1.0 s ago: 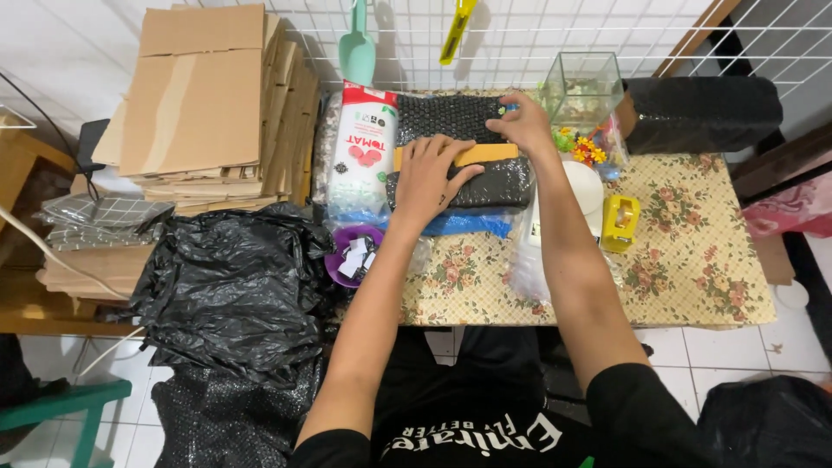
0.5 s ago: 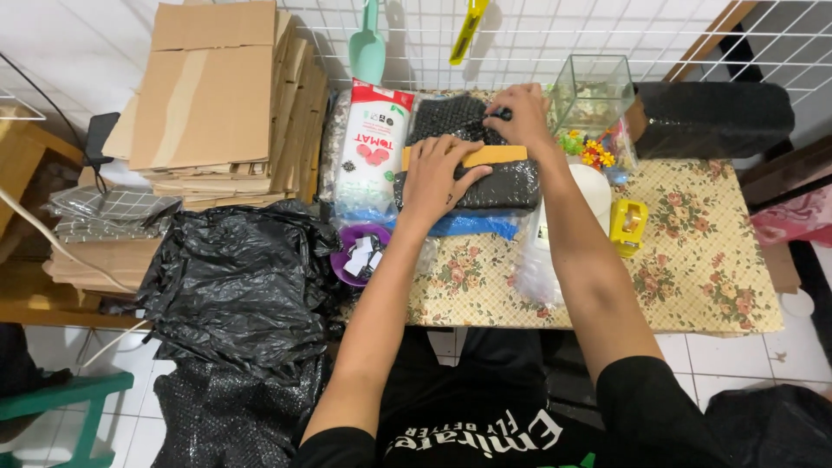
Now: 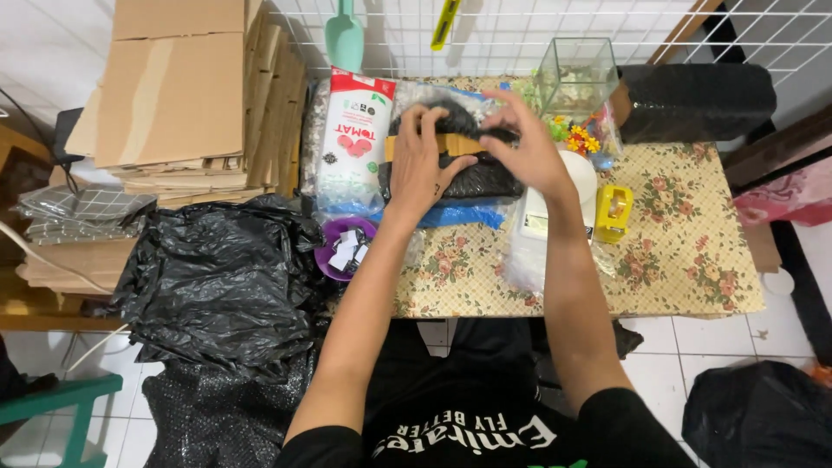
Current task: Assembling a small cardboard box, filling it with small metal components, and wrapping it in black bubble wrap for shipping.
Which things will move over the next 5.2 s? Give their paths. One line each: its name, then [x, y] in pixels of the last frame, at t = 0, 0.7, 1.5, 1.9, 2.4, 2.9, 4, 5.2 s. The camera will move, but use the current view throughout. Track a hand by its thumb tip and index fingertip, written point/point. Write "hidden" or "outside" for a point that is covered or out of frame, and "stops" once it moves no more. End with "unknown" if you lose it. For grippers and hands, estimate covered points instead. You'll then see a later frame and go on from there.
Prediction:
left hand: [474, 156]/[446, 111] [430, 166]/[421, 106] [435, 170]/[433, 128] [431, 166]/[414, 139] [407, 153]/[394, 142] [410, 162]/[402, 116] [411, 175]/[424, 166] [444, 208]/[430, 177]
right hand: [481, 146]/[485, 93] [480, 170]/[473, 149] [488, 178]/[449, 170] [486, 175]/[448, 170] [485, 178]/[446, 170] [487, 183]/[441, 165] [475, 163]/[469, 165] [459, 209]/[469, 170]

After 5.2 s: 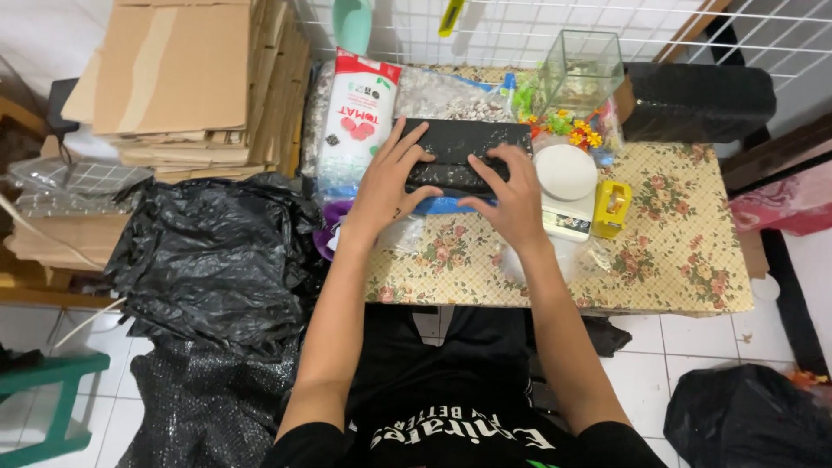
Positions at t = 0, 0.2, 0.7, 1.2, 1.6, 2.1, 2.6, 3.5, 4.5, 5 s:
cardboard box wrapped in black bubble wrap: [463, 156] [462, 156] [463, 156] [466, 168] [463, 157] [447, 138] stops
left hand: [442, 194]/[430, 162] [437, 192]/[422, 163] [439, 187]/[423, 154] [437, 149]/[420, 137] [435, 163]/[391, 120] [408, 126]/[379, 125] [450, 163]/[447, 130] [551, 234]/[563, 230] [623, 212]/[636, 200] [630, 208]/[644, 186]
right hand: [457, 197]/[469, 158] [469, 193]/[475, 160] [472, 199]/[499, 148] [491, 212]/[533, 125] [504, 136]/[551, 102] [493, 123]/[513, 105] [521, 134]/[535, 111] [622, 213]/[637, 206] [618, 216]/[618, 219] [623, 223]/[620, 223]

